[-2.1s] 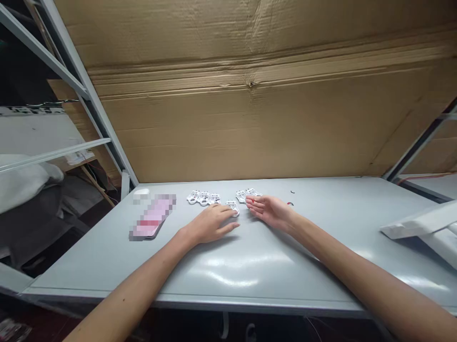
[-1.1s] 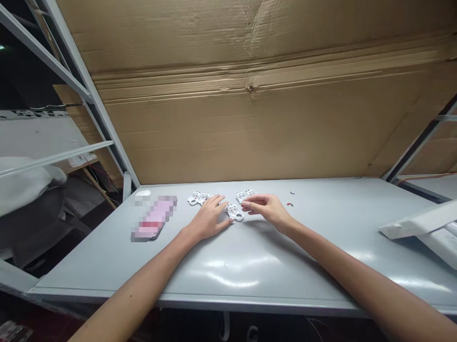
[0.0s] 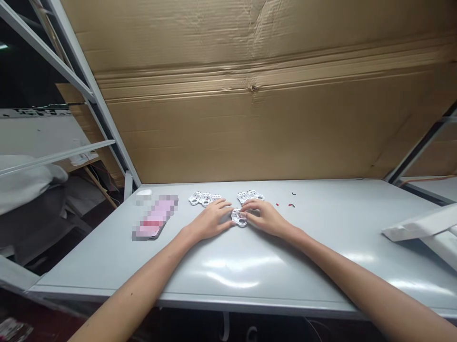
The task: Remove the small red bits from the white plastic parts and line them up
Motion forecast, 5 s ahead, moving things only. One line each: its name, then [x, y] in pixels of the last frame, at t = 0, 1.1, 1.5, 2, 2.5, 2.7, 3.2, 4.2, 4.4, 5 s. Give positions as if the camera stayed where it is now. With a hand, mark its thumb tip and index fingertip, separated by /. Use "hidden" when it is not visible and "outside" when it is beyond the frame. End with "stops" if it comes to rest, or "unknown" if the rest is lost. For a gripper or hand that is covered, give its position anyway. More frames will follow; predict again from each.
white plastic part with ring: [239, 218] [232, 207] [230, 201] stops
white plastic part with ring: [243, 197] [243, 197] [243, 197] [243, 198] [244, 203] [244, 204] [235, 214] [238, 219] stops
small red bit: [277, 204] [277, 204] [277, 204] [277, 204] [277, 204] [277, 204] [277, 204] [278, 204] [277, 200] [253, 197]
left hand: [237, 223]/[237, 214] [233, 227]/[238, 218] [230, 223]/[234, 207] [237, 227]/[240, 218] [238, 230]/[240, 225] [235, 225]/[237, 221] [231, 222]/[233, 207] unknown
right hand: [242, 213]/[239, 217] [245, 214]/[238, 217] [244, 217]/[238, 221] [244, 214]/[239, 203] [245, 213]/[241, 211] [245, 213]/[239, 203] [242, 224]/[231, 222] [281, 207]/[280, 210] [277, 205]/[279, 210] [251, 198]/[251, 202]

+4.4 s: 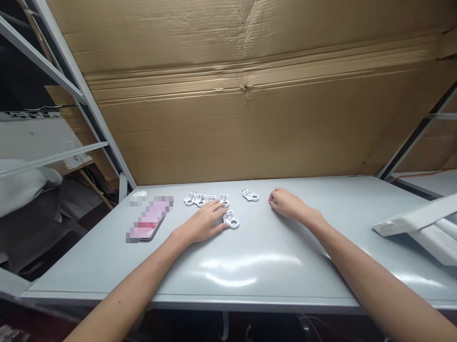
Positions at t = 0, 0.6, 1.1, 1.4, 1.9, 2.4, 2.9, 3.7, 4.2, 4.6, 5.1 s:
white plastic part with ring: [231, 219] [231, 221] [231, 220] [232, 220] [232, 220] [232, 220] [231, 220] [232, 220] [235, 215] [235, 204] [233, 200]
small red bit: [271, 199] [245, 197] [237, 201] [237, 205] [235, 210] [237, 207] hidden hidden hidden hidden hidden
right hand: [271, 204]/[273, 209] [244, 198]/[244, 202] [238, 205]/[234, 205] [240, 203]/[238, 208] [235, 207]/[234, 211] [240, 208]/[234, 209] [236, 216]/[233, 220] [239, 221]/[231, 221] [238, 221]/[234, 216] [240, 208]/[234, 203] [236, 222]/[231, 215]

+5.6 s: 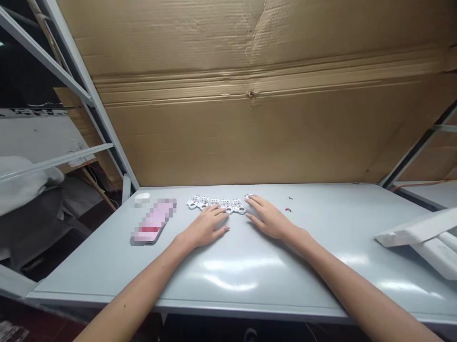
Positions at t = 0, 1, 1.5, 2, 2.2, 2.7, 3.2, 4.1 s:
white plastic part with ring: [249, 198] [245, 215] [234, 228] stops
curved red bit: [288, 210] [288, 210] [283, 210] [277, 209] [262, 214] [241, 212] [240, 212] hidden
left hand: [228, 228]/[231, 218] [231, 233]/[231, 216] [235, 238]/[234, 219] [233, 232]/[233, 219] [233, 231]/[233, 220] [231, 231]/[233, 221] [234, 238]/[234, 221] [231, 237]/[234, 221]
right hand: [247, 215]/[242, 202] [246, 224]/[241, 208] [273, 204]/[272, 199] [281, 212]/[280, 216] [265, 214]/[264, 220] [240, 211]/[238, 213] [243, 212]/[239, 210] [240, 224]/[235, 227]

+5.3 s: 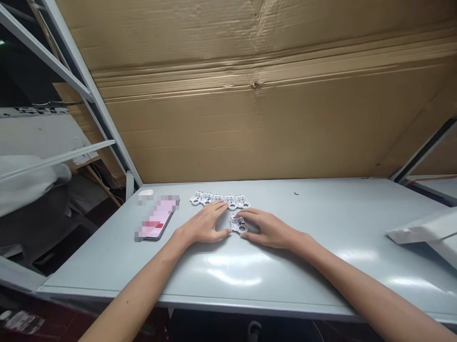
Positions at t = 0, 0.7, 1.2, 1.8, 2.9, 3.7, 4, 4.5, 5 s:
white plastic part with ring: [239, 225] [256, 200] [254, 198] stops
left hand: [230, 233]/[230, 206] [237, 231]/[234, 209] [231, 222]/[227, 206] [232, 222]/[227, 207] unknown
right hand: [243, 235]/[233, 222] [259, 205]/[252, 198] [251, 215]/[248, 207] [247, 218]/[243, 208] stops

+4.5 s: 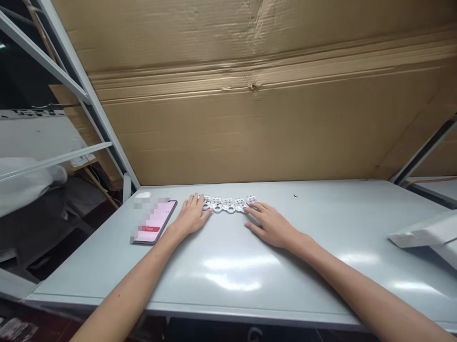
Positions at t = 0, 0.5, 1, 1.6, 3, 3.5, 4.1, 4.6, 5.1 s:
white plastic part with ring: [199, 198] [196, 200] [197, 201] [200, 201] [238, 224] [238, 226] [237, 225] [238, 225] [228, 214]
white plastic part with ring: [229, 205] [229, 205] [229, 205] [236, 205] stops
white plastic part with ring: [241, 205] [241, 205] [242, 205] [246, 202] [251, 203] stops
white plastic part with ring: [251, 200] [251, 200] [252, 201] [258, 201] [262, 202] stops
small red bit: hidden hidden hidden hidden hidden hidden [258, 204] [255, 198] [264, 192]
left hand: [211, 209]/[205, 198] [218, 216]/[212, 202] [221, 218]/[215, 205] [227, 219]/[219, 206] [245, 234]/[237, 208] [245, 238]/[240, 220] [244, 238]/[241, 220] [243, 237]/[242, 221] [232, 223]/[230, 207]
right hand: [247, 223]/[243, 212] [245, 225]/[241, 211] [247, 223]/[244, 212] [238, 233]/[237, 211] [251, 214]/[245, 214] [243, 221]/[238, 226] [257, 203]/[259, 200] [257, 196]/[256, 197] [267, 191]/[264, 190]

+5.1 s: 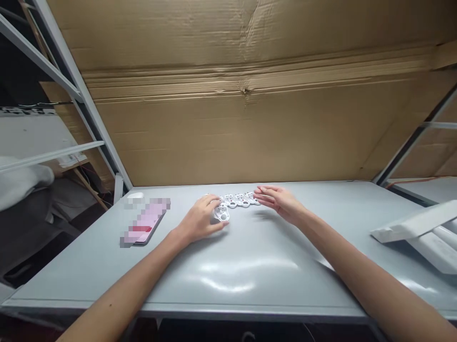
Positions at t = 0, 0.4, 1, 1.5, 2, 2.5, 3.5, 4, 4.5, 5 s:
white plastic part with ring: [221, 213] [194, 203] hidden hidden [195, 201] stops
white plastic part with ring: [207, 201] [207, 201] [207, 201] [209, 202] [226, 217] [230, 220] [231, 219] [230, 219] [234, 225] [235, 226]
small red bit: [256, 191] [268, 199] [269, 200] [269, 200] [269, 200] [269, 200] hidden hidden hidden hidden
left hand: [225, 222]/[223, 206] [198, 207]/[196, 199] [202, 206]/[202, 194] [210, 208]/[213, 198] [230, 227]/[230, 206] [234, 232]/[231, 217] [232, 229]/[230, 215] [230, 227]/[229, 213] [239, 238]/[236, 219] [241, 239]/[239, 221]
right hand: [260, 190]/[257, 190] [272, 198]/[266, 198] [232, 236]/[228, 229] [233, 236]/[228, 229] [240, 217]/[236, 215] [235, 221]/[231, 224] [260, 198]/[259, 193] [264, 189]/[260, 191] [272, 198]/[268, 199] [266, 200]/[263, 202]

